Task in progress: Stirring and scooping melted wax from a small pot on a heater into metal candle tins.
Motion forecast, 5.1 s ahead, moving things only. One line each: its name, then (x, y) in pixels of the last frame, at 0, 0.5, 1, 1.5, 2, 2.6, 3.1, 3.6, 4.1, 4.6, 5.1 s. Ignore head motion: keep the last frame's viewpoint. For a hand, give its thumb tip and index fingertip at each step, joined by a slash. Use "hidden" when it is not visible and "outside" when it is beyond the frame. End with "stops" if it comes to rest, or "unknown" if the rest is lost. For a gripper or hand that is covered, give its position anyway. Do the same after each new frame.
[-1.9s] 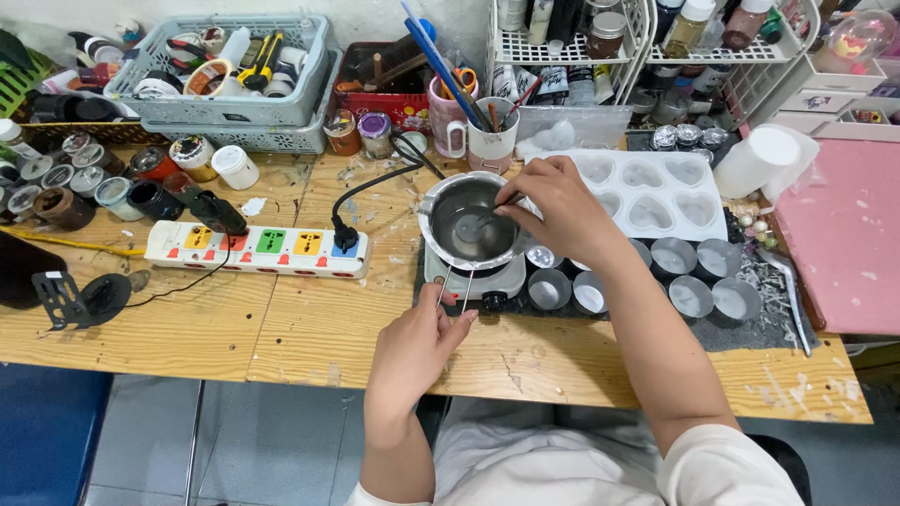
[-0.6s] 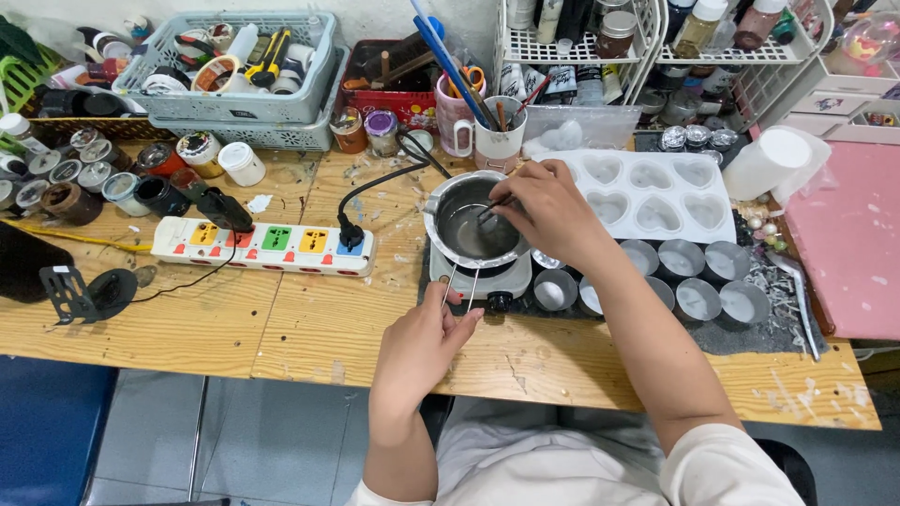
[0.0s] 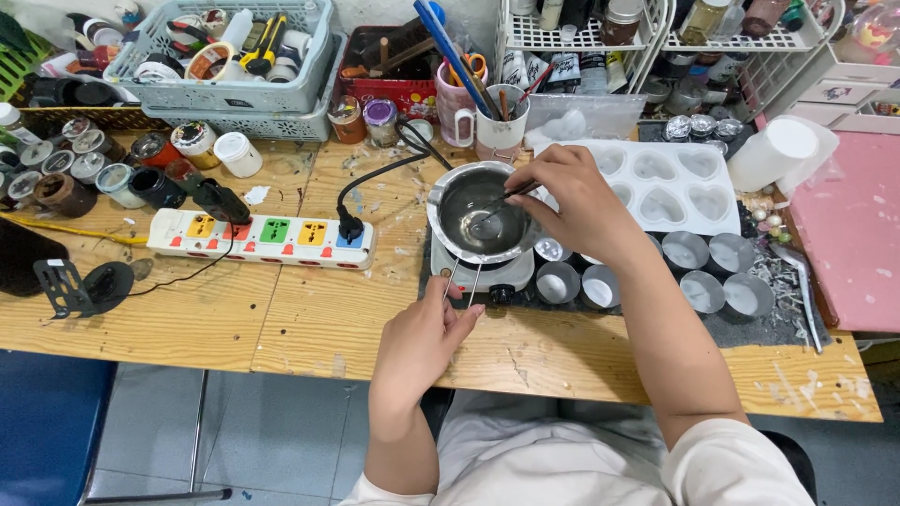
metal tweezers: (510, 198) (500, 203) (498, 203) (514, 197) (499, 209) (506, 204) (514, 195) (533, 180) (574, 157) (607, 152) (527, 201)
right hand: (515, 204)/(513, 187) (504, 213)/(503, 198) (502, 211)/(501, 196) (519, 207)/(516, 194) (501, 218)/(499, 203) (507, 212)/(503, 196) (518, 198)/(516, 174) (536, 181)/(539, 158) (579, 152)/(587, 126) (622, 148)/(634, 121) (528, 212)/(526, 195)

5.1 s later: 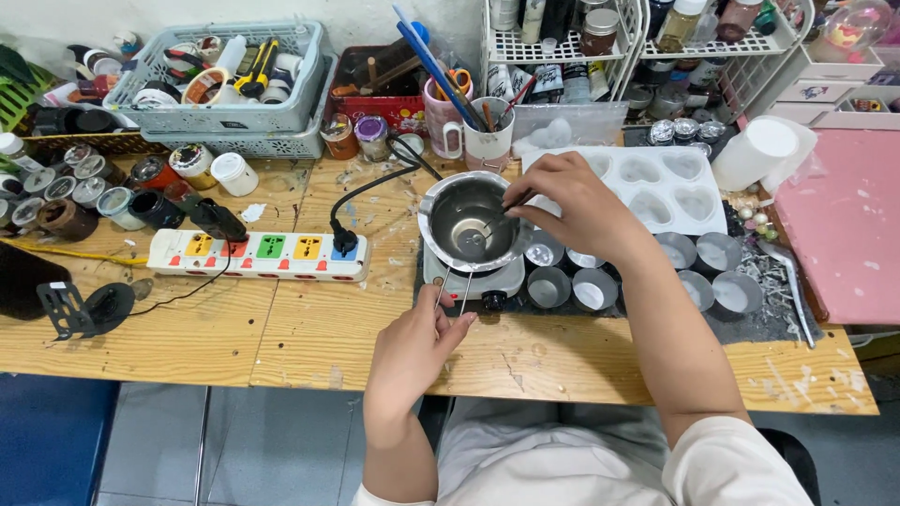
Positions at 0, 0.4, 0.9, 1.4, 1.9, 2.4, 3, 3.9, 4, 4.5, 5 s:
metal tweezers: (513, 205) (497, 215) (530, 188) (571, 165) (717, 177) (834, 248) (717, 246) (817, 243) (808, 247) (788, 271) (781, 290)
left hand: (472, 319)/(444, 307) (473, 318)/(445, 305) (471, 317)/(444, 302) (475, 316)/(446, 306) (469, 309)/(447, 303) (468, 302)/(448, 301) (468, 299)/(451, 299) (470, 300)/(450, 300) (471, 299)/(452, 301) (453, 294)/(465, 297) (471, 278)/(488, 294)
right hand: (514, 216)/(511, 200) (498, 220)/(493, 206) (530, 193)/(527, 177) (577, 163)/(582, 145) (729, 176)/(750, 161) (843, 251)/(864, 245) (715, 249)/(726, 236) (828, 243)/(852, 238) (822, 248)/(844, 244) (788, 280)/(801, 280) (767, 286)/(773, 288)

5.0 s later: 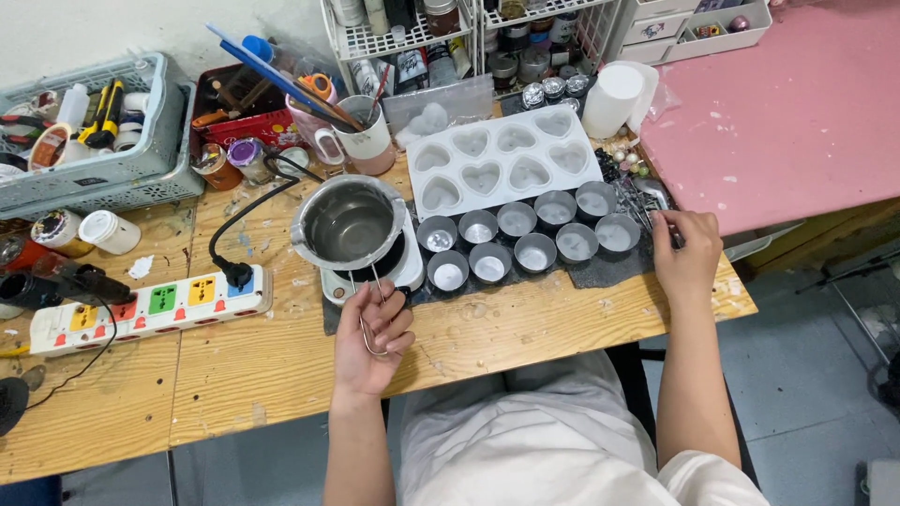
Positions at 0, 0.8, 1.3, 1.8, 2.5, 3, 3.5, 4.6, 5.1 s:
metal tweezers: (664, 221) (676, 220) (660, 221) (684, 208) (685, 193) (411, 163) (354, 181) (345, 212) (342, 212)
round metal candle tin: (617, 233) (617, 233) (617, 233) (617, 233) (616, 206) (374, 211) (355, 231) stops
right hand: (652, 219)/(657, 220) (672, 229)/(682, 224) (675, 234)/(686, 230) (673, 210)/(687, 217) (677, 182)/(683, 178) (399, 159)/(403, 150) (345, 192)/(350, 183) (342, 220)/(347, 208) (339, 215)/(343, 205)

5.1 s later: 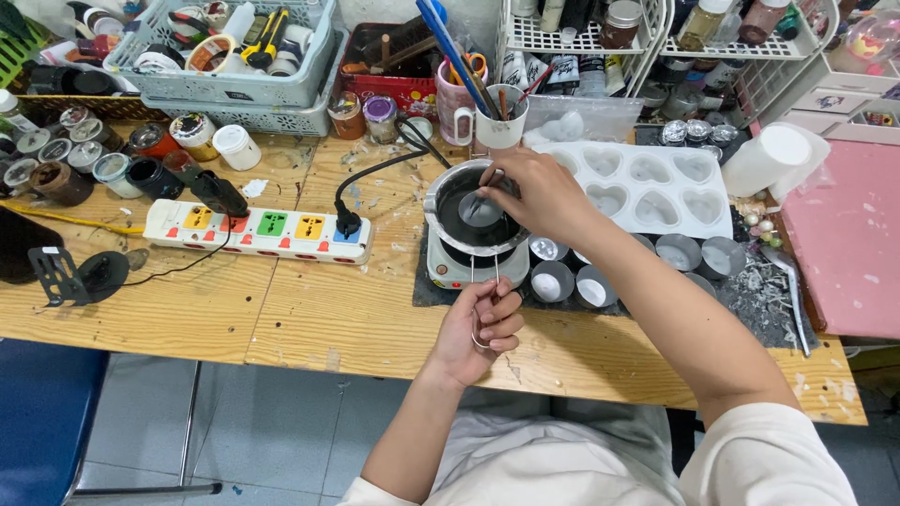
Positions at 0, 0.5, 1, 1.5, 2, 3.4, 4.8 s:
metal tweezers: (487, 191) (499, 195) (518, 187) (500, 203) (490, 210) (503, 205) (510, 209)
right hand: (484, 194)/(489, 185) (496, 197)/(503, 186) (510, 196)/(517, 184) (499, 197)/(507, 189) (493, 210)/(494, 197) (504, 196)/(512, 193) (511, 193)/(518, 189)

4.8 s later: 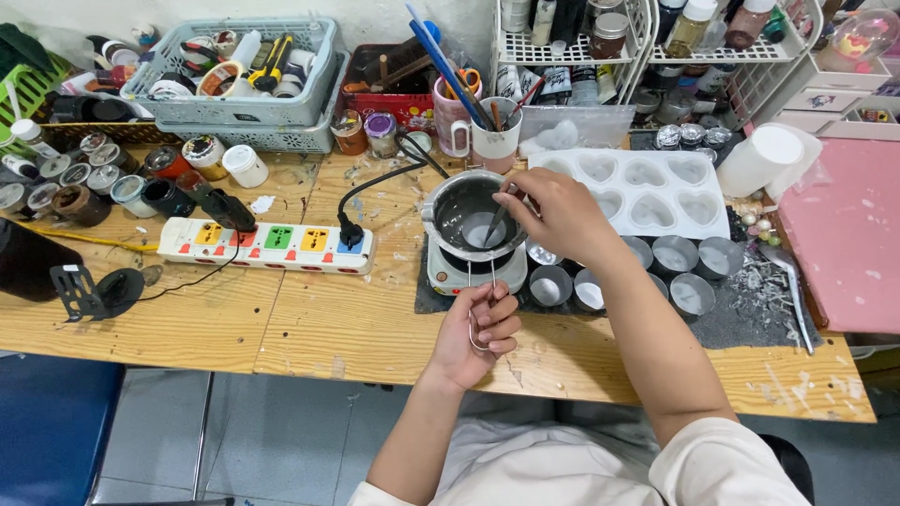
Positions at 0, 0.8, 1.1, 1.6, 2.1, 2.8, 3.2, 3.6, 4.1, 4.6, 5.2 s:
metal tweezers: (499, 215) (499, 203) (482, 222) (485, 211) (488, 209) (497, 203) (490, 207) (484, 212) (488, 206) (506, 198) (494, 203)
right hand: (499, 200)/(506, 196) (499, 197)/(505, 193) (490, 209)/(494, 206) (491, 201)/(496, 197) (494, 196)/(501, 193) (498, 191)/(507, 188) (486, 205)/(496, 198) (479, 213)/(487, 205) (487, 202)/(492, 192) (503, 193)/(507, 182) (491, 201)/(499, 189)

